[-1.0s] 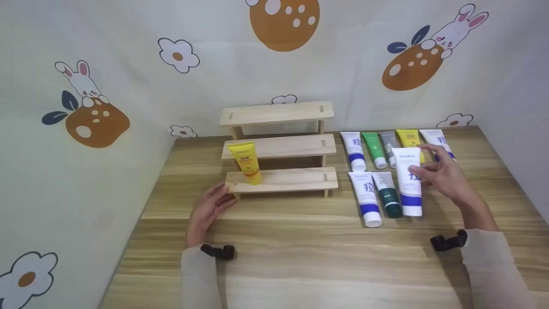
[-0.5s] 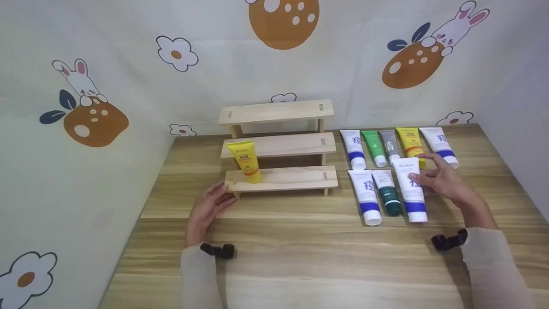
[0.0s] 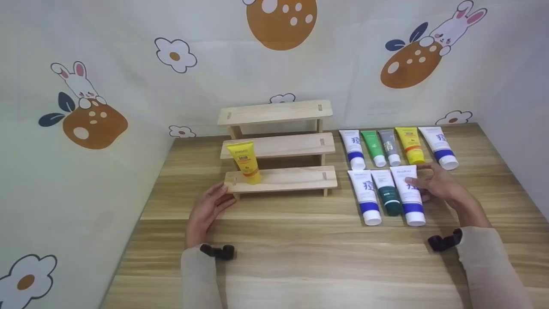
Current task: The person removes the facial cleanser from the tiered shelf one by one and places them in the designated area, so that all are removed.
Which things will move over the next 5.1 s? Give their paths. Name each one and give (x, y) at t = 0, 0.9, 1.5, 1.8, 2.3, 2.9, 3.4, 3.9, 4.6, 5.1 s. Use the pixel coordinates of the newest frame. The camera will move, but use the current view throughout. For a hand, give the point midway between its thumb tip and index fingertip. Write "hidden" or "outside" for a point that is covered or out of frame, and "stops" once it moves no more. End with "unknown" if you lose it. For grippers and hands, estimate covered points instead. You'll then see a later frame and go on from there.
right hand: (408, 175) (402, 181) (409, 176) (399, 166) (353, 164) (299, 166) (268, 160) (253, 159) (243, 156) (243, 158)

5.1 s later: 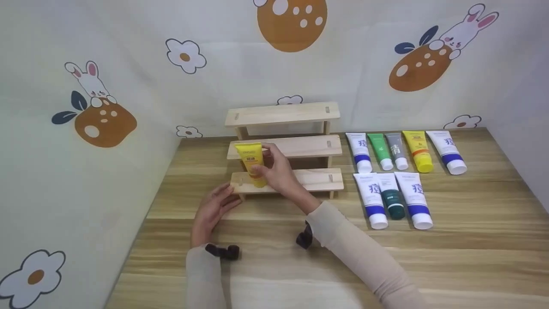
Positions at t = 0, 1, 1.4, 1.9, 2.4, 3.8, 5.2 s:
yellow cleanser tube: (253, 166) (297, 168) (324, 167) (356, 160) (401, 154) (439, 184) (437, 198)
right hand: (250, 158) (301, 152) (328, 149) (363, 143) (413, 138) (444, 166) (436, 181)

